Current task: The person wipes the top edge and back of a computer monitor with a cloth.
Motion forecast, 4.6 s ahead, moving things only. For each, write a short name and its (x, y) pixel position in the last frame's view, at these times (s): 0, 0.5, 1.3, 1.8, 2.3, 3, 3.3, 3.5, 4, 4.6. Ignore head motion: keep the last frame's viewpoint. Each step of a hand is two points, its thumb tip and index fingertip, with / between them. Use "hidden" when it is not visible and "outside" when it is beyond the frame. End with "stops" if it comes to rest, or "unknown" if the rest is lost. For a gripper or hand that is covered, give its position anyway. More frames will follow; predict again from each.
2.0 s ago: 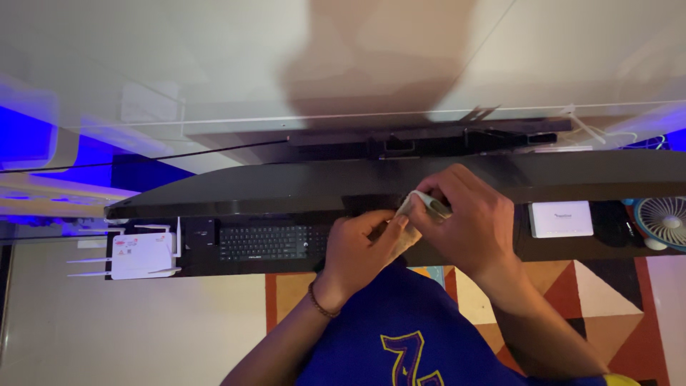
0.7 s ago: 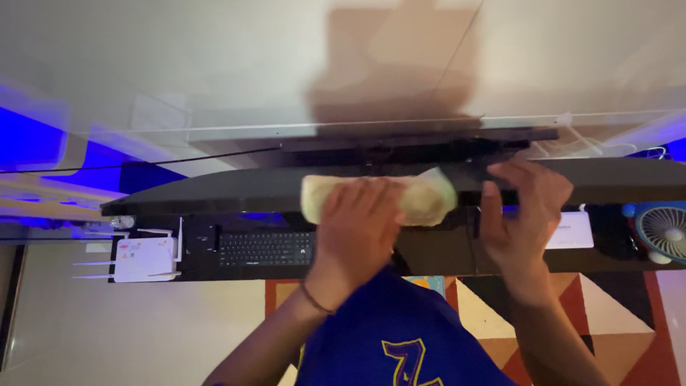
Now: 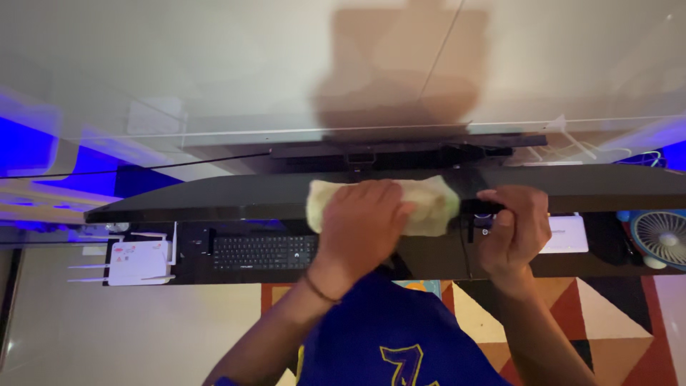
pale green cleaning cloth: (383, 205) (375, 202) (380, 201) (345, 201) (415, 202) (366, 197) (376, 201) (356, 205) (401, 201) (352, 201)
left hand: (409, 207)/(399, 196) (411, 200)/(392, 200) (419, 200)/(401, 198) (373, 194)/(362, 193) (456, 195)/(435, 193) (405, 187)/(386, 196) (418, 204)/(396, 199) (395, 218)/(381, 195) (432, 225)/(451, 192) (368, 221)/(378, 191)
right hand: (504, 205)/(490, 193) (506, 211)/(487, 198) (517, 211)/(496, 193) (524, 212)/(502, 193) (516, 212)/(495, 194) (477, 195)/(468, 184) (479, 196)/(469, 185) (478, 195)/(468, 185) (477, 193)/(471, 185) (463, 203)/(453, 178)

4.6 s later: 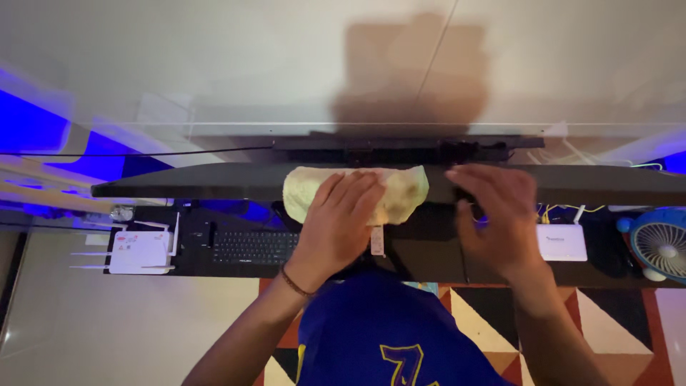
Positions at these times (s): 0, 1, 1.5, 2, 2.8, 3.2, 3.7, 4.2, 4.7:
pale green cleaning cloth: (356, 194) (431, 186) (396, 173) (368, 193) (379, 187) (392, 185) (368, 184) (326, 185) (378, 180)
left hand: (371, 214)/(382, 184) (370, 163)/(376, 150) (354, 142)/(363, 131) (339, 185)/(329, 157) (367, 223)/(358, 165) (392, 188)/(384, 170) (446, 186)/(437, 179) (398, 181)/(384, 181) (435, 178)/(424, 192)
right hand: (465, 198)/(456, 173) (502, 151)/(499, 143) (434, 176)/(437, 165) (392, 234)/(398, 208) (388, 230)/(399, 171) (393, 224)/(400, 165) (495, 174)/(493, 157) (483, 179)/(474, 174) (484, 180)/(474, 177)

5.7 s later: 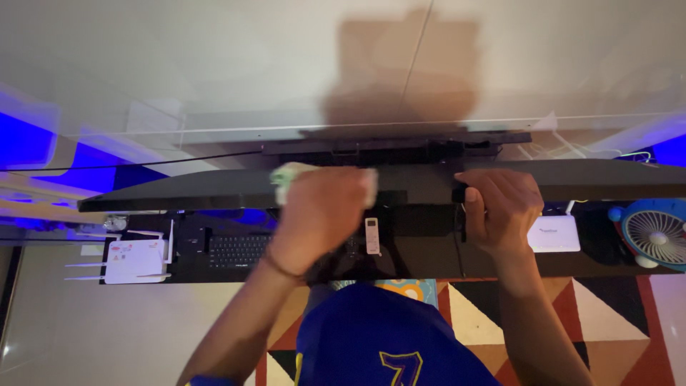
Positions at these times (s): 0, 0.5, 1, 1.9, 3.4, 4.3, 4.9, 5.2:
pale green cleaning cloth: (316, 182) (349, 182) (268, 178) (239, 184) (246, 189) (259, 189) (274, 190) (323, 181)
left hand: (362, 187)/(357, 193) (409, 176)/(396, 193) (306, 168)/(302, 190) (284, 186)/(285, 176) (270, 224)/(274, 189) (289, 238)/(293, 189) (294, 251)/(312, 199) (327, 196)/(346, 192)
right hand: (470, 181)/(461, 179) (468, 180)/(461, 177) (474, 180)/(463, 176) (390, 202)/(385, 190) (363, 197)/(362, 183) (378, 185)/(369, 175) (388, 192)/(379, 184) (391, 201)/(381, 188)

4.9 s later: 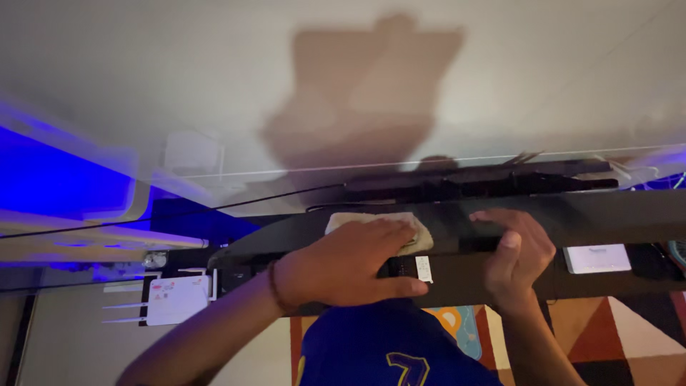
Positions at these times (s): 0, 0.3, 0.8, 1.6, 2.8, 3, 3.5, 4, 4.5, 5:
pale green cleaning cloth: (379, 228) (405, 214) (429, 210) (439, 206) (411, 217) (368, 215) (365, 216) (370, 219) (395, 214) (392, 215)
left hand: (417, 289)/(411, 234) (416, 229)/(424, 223) (427, 219)/(440, 216) (436, 207)/(449, 206) (453, 280)/(442, 231) (405, 286)/(405, 224) (407, 287)/(404, 223) (407, 301)/(401, 224) (430, 299)/(424, 220) (438, 299)/(423, 215)
right hand: (512, 227)/(481, 216) (517, 236)/(483, 220) (520, 241)/(483, 222) (521, 238)/(483, 220) (524, 248)/(486, 222) (523, 250)/(486, 226) (512, 248)/(479, 228) (510, 248)/(476, 228) (505, 241)/(473, 224) (502, 244)/(471, 226)

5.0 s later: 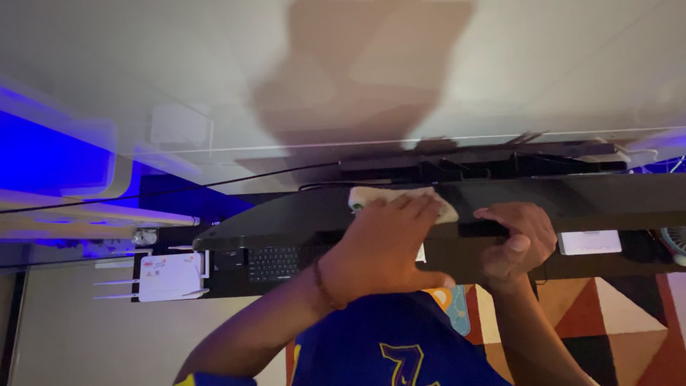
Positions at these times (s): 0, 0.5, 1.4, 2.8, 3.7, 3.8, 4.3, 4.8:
pale green cleaning cloth: (403, 200) (363, 204) (350, 202) (390, 210) (399, 206) (399, 206) (373, 211) (396, 212)
left hand: (448, 288)/(435, 201) (409, 280)/(398, 207) (399, 274)/(388, 209) (361, 231)/(360, 214) (362, 223)/(355, 216) (362, 223)/(356, 216) (349, 233)/(348, 221) (227, 236)/(222, 220)
right hand: (522, 235)/(485, 215) (520, 239)/(482, 218) (510, 232)/(469, 210) (437, 224)/(420, 204) (435, 235)/(429, 209) (439, 229)/(431, 206) (390, 234)/(384, 210) (406, 237)/(403, 219)

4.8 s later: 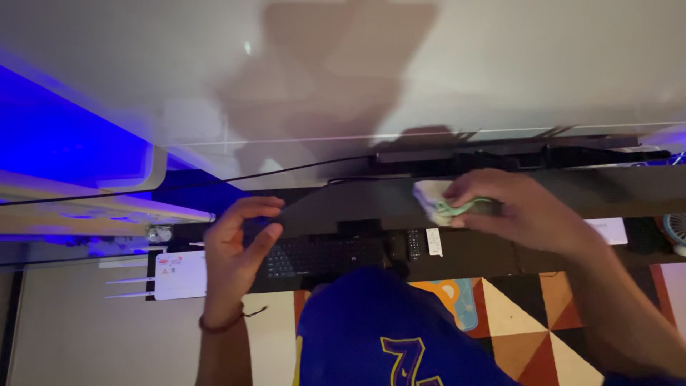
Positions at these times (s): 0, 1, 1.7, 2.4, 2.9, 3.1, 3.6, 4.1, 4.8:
pale green cleaning cloth: (444, 202) (387, 202) (430, 198) (417, 192) (329, 200) (303, 202) (362, 206) (362, 202) (345, 197)
left hand: (281, 228)/(276, 212) (291, 224)/(292, 217) (278, 224)/(294, 215) (274, 221)/(287, 207) (275, 219)/(288, 206) (275, 218)/(288, 204) (287, 220)/(293, 209) (291, 218)/(296, 207) (286, 215)/(288, 205)
right hand: (456, 226)/(451, 208) (393, 229)/(398, 208) (436, 226)/(436, 198) (419, 213)/(423, 190) (328, 225)/(337, 203) (303, 228)/(310, 206) (350, 237)/(348, 222) (361, 232)/(352, 222) (355, 226)/(343, 215)

